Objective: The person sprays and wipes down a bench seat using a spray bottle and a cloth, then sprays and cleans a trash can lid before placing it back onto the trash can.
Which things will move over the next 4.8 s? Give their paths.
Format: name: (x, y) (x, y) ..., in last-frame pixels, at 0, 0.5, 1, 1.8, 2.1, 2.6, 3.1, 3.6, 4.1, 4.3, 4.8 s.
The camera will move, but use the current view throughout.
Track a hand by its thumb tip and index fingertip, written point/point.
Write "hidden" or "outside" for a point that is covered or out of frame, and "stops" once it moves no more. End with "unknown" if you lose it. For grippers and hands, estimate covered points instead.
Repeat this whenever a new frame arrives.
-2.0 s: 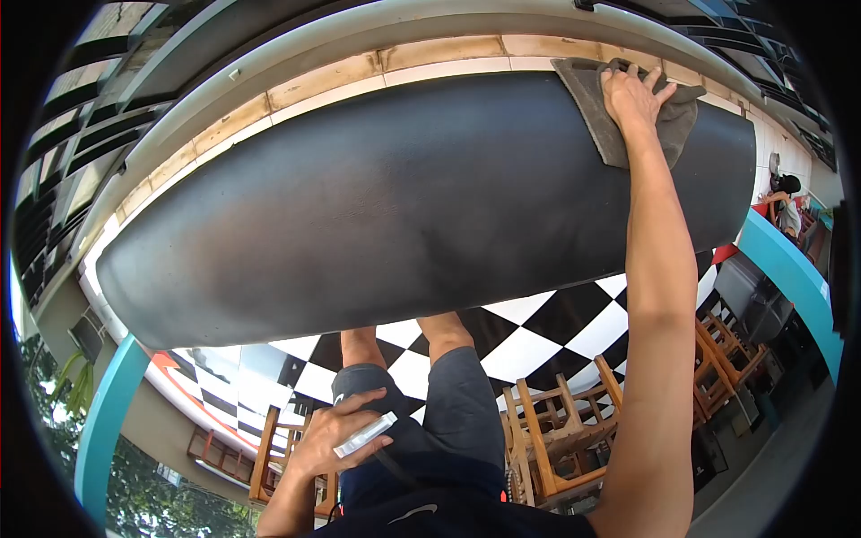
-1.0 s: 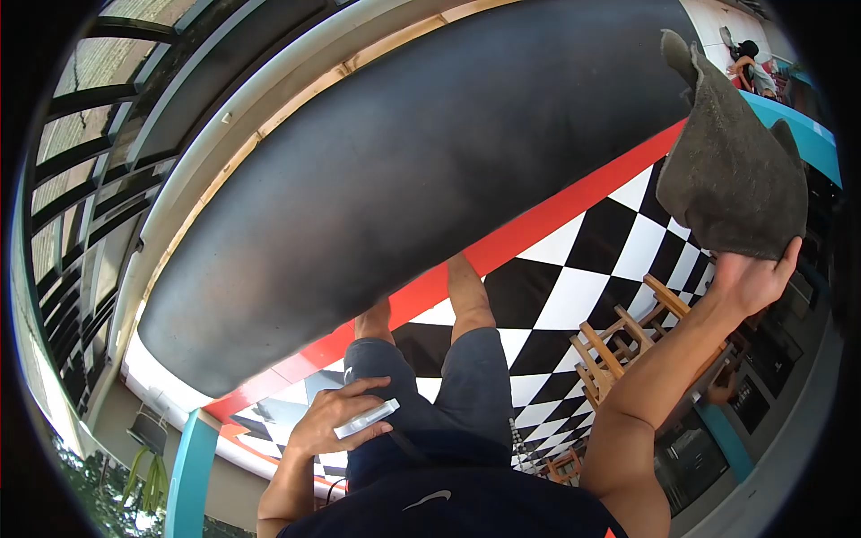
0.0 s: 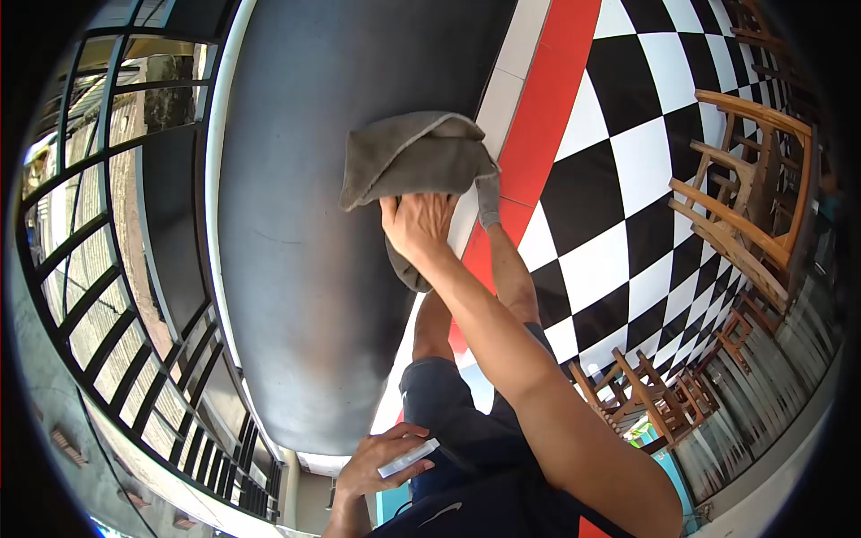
gray-green cloth: (414, 168) (447, 160) outside (606, 12) (682, 105) (685, 123) (695, 107) outside (256, 28) outside outside
clear spray bottle: (406, 460) (432, 440) (543, 318) (389, 30) outside outside outside (332, 77) (393, 212) (396, 218) (406, 239)
left hand: (432, 466)/(425, 450) (463, 446)/(456, 430) (580, 311)/(562, 292) outside outside outside outside (382, 35)/(355, 39) (424, 167)/(403, 181) (416, 176)/(399, 191) (438, 198)/(412, 205)
right hand: (379, 191)/(407, 153) (415, 211)/(421, 189) (469, 1)/outside (645, 22)/(629, 24) (708, 114)/(688, 120) (719, 142)/(698, 141) (743, 125)/(718, 125) outside (226, 67)/(245, 59) outside outside

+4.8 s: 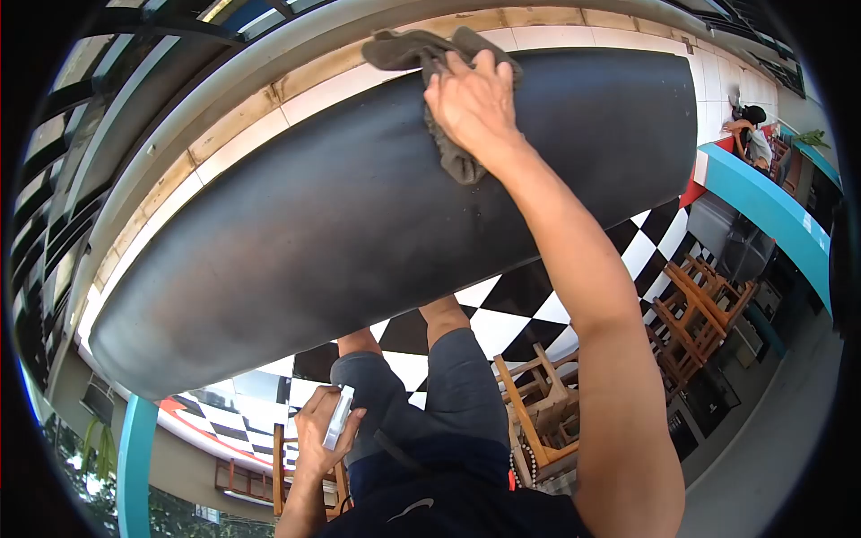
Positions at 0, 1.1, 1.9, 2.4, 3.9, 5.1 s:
gray-green cloth: (451, 87) (589, 215) (545, 199) (389, 268) (621, 202) (643, 173)
clear spray bottle: (338, 418) (342, 446) (421, 452) (370, 464) (483, 410) (546, 125)
left hand: (363, 412)/(348, 402) (365, 444)/(352, 430) (440, 444)/(428, 436) (391, 459)/(380, 449) (497, 404)/(480, 395) (593, 87)/(552, 85)
right hand: (432, 80)/(445, 72) (656, 272)/(640, 249) (590, 218)/(605, 199) (346, 294)/(384, 252) (657, 190)/(642, 190) (661, 149)/(665, 158)

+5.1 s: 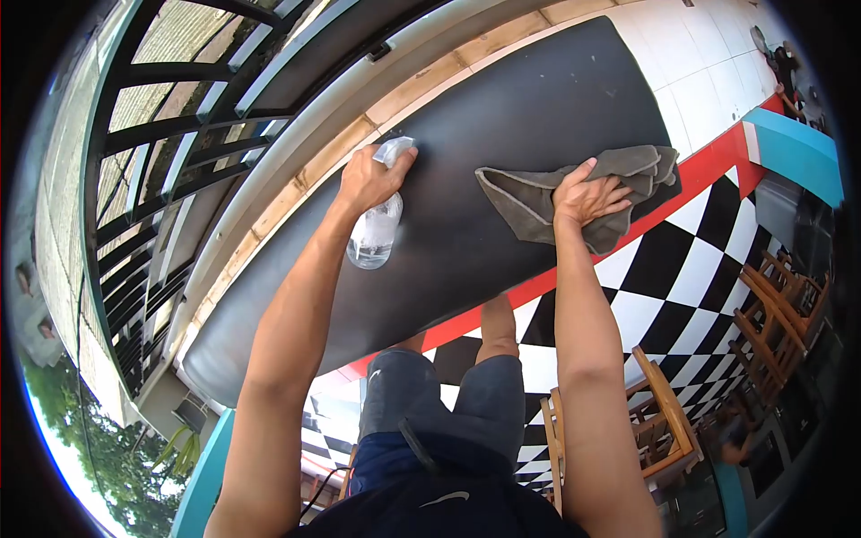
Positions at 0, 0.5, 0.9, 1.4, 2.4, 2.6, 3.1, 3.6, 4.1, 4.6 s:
gray-green cloth: (579, 195) (669, 240) (682, 328) (675, 325) (460, 96) (339, 182) (339, 192) (379, 150) (609, 138) (628, 200)
clear spray bottle: (378, 213) (450, 173) (566, 243) (524, 277) (366, 382) (351, 378) (349, 380) (364, 375) (409, 398) (434, 431)
left hand: (415, 152)/(394, 165) (507, 125)/(475, 121) (591, 229)/(569, 231) (545, 275)/(541, 265) (387, 374)/(378, 368) (373, 372)/(363, 364) (371, 377)/(360, 365) (389, 376)/(377, 363) (434, 398)/(423, 383) (458, 434)/(451, 421)
right hand: (590, 157)/(614, 163) (710, 284)/(695, 263) (702, 352)/(688, 335) (696, 361)/(684, 344) (376, 113)/(403, 125) (320, 195)/(333, 183) (310, 217)/(316, 187) (351, 193)/(357, 159) (550, 94)/(574, 75) (599, 161)/(616, 144)

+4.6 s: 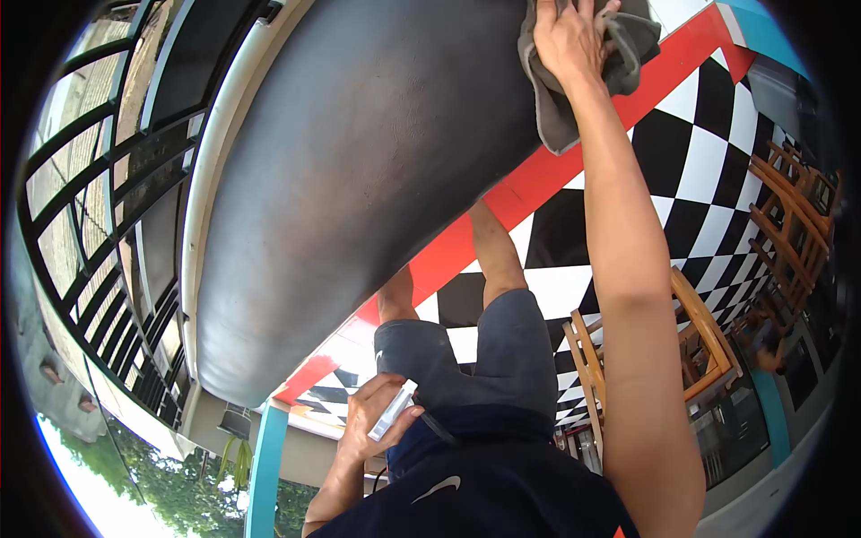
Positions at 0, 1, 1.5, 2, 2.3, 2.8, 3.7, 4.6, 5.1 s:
gray-green cloth: (585, 61) (525, 128) (690, 132) (671, 224) (677, 218) (682, 221) (591, 62) outside outside
clear spray bottle: (391, 410) (429, 346) (593, 118) (572, 41) outside (582, 24) (339, 182) (281, 155) (293, 150)
left hand: (423, 409)/(412, 395) (461, 337)/(439, 326) (605, 115)/(589, 109) (617, 23)/(595, 11) outside (639, 26)/(610, 11) (361, 169)/(342, 158) (262, 147)/(272, 167) (254, 127)/(258, 134)
right hand: (525, 19)/outside (510, 120)/(522, 108) (720, 179)/(714, 155) (697, 261)/(686, 244) (709, 257)/(694, 238) (715, 262)/(700, 242) (536, 108)/(544, 67) outside outside

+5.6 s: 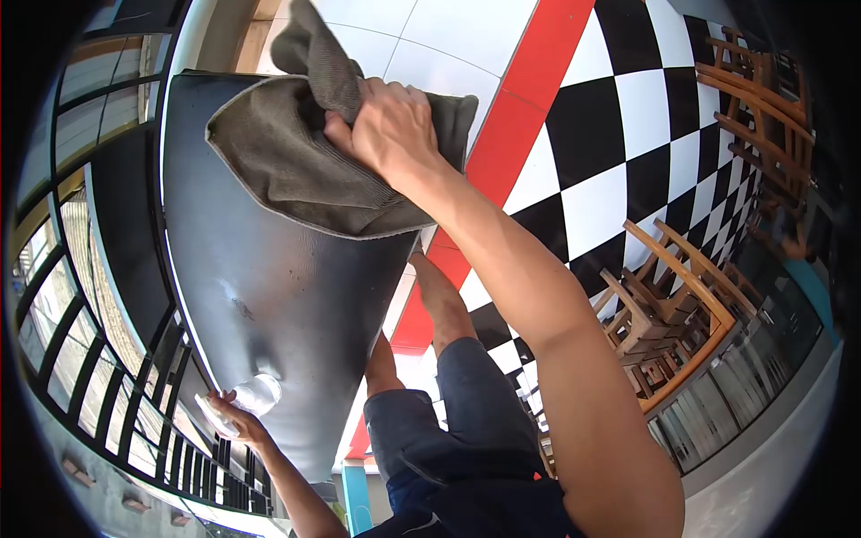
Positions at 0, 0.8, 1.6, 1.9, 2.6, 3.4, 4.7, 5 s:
gray-green cloth: (336, 148) (375, 237) (381, 235) (412, 239) (206, 322) (200, 232) (451, 133) (369, 355)
clear spray bottle: (245, 402) (252, 415) (237, 395) (204, 351) (221, 419) (229, 419) (329, 489) (327, 506)
left hand: (212, 399)/(214, 390) (224, 430)/(230, 412) (239, 385)/(230, 377) (200, 331)/(198, 333) (214, 421)/(213, 415) (224, 424)/(220, 421) (319, 492)/(318, 489) (320, 506)/(317, 502)
right hand: (333, 118)/(362, 97) (358, 246)/(399, 221) (344, 247)/(365, 221) (387, 227)/(405, 198) (213, 346)/(184, 324) (216, 231)/(166, 223) (446, 98)/(472, 69) (344, 371)/(354, 352)

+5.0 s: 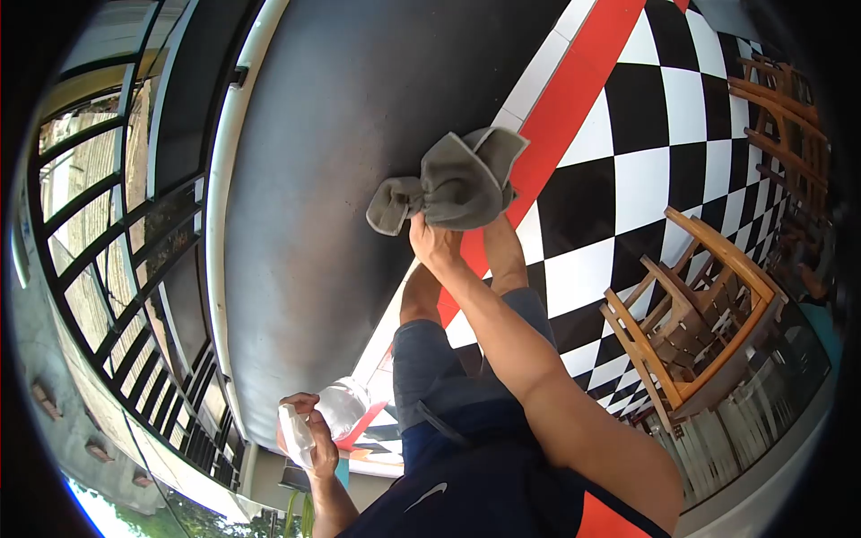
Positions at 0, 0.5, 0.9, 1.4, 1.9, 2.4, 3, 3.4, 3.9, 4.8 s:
gray-green cloth: (453, 183) (692, 372) (788, 397) (805, 364) hidden (822, 206) (811, 198) (813, 186) (815, 181) (785, 180)
clear spray bottle: (327, 414) outside (749, 485) (822, 356) hidden hidden hidden hidden (763, 75) hidden
left hand: (316, 410)/(310, 406) outside (746, 478)/(756, 468) (822, 358)/(818, 354) unknown
right hand: (413, 207)/(436, 175) (746, 354)/(721, 329) (790, 406)/(789, 383) (808, 372)/(808, 347) unknown

